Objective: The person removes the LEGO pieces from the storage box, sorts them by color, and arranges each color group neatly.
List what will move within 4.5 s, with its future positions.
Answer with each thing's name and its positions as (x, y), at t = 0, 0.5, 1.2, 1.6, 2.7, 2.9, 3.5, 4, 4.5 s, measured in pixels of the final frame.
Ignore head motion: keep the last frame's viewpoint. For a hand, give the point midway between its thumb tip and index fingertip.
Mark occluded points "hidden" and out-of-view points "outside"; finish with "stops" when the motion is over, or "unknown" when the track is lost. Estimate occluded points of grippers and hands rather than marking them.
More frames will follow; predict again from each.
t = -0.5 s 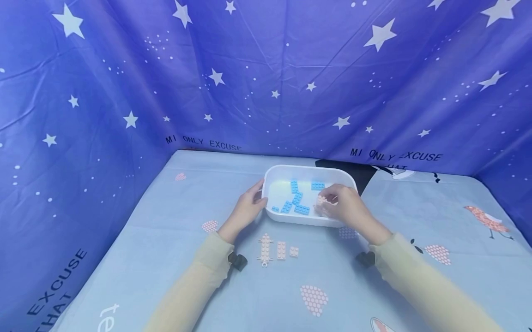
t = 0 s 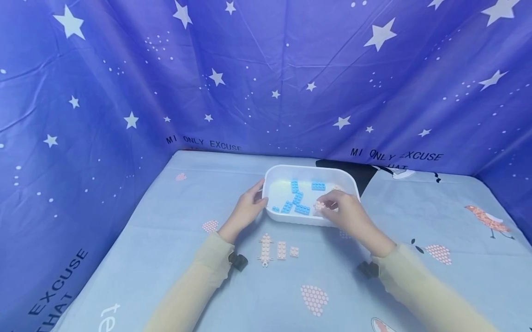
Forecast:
small pink square brick: (319, 206) (318, 213) (312, 229) (309, 240) (307, 251) stops
right hand: (325, 206) (324, 214) (316, 232) (312, 243) (311, 253) (311, 253) (318, 247) (325, 234) (328, 214)

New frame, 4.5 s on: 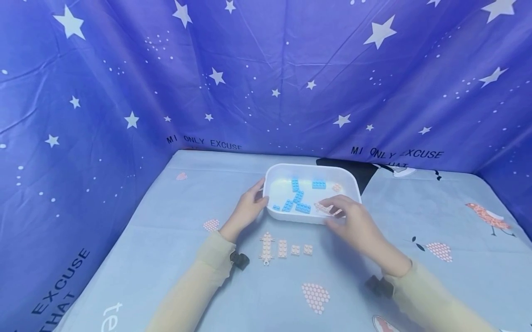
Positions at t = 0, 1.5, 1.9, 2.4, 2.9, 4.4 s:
right hand: (328, 212) (330, 201) (331, 204) (330, 207) (330, 208) (328, 198)

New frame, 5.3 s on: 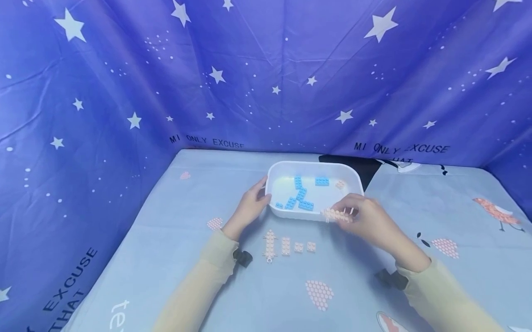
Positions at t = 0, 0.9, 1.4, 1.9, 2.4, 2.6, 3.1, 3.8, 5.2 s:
long pink LEGO piece: (337, 216) (334, 246) (332, 248) stops
right hand: (340, 217) (335, 249) (334, 251) (336, 251) (335, 251) (336, 243) (340, 222) (342, 194) (343, 182)

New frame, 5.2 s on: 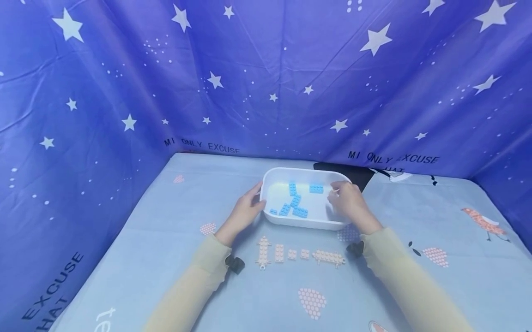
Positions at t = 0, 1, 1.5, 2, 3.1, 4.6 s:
small pink square brick: hidden hidden hidden (327, 194) (333, 193) (356, 252)
right hand: (338, 189) (337, 196) (335, 197) (333, 197) (339, 195) (360, 254)

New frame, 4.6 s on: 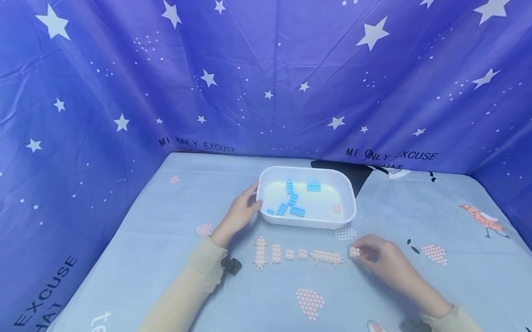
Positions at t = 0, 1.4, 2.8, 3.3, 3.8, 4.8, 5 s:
small pink square brick: (337, 209) (337, 209) hidden hidden (322, 207) (318, 204) (319, 203)
right hand: (358, 254) (356, 260) (332, 201) (333, 202) (329, 207) stops

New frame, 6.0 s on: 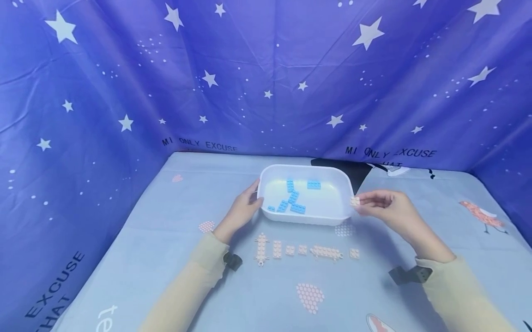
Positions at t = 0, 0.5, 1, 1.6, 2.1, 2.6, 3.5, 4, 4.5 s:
small pink square brick: (355, 201) (380, 224) (372, 245) (370, 251) (370, 252) stops
right hand: (362, 204) (388, 226) (379, 246) (375, 254) (374, 253) (377, 254) (376, 226) (358, 206) (342, 192)

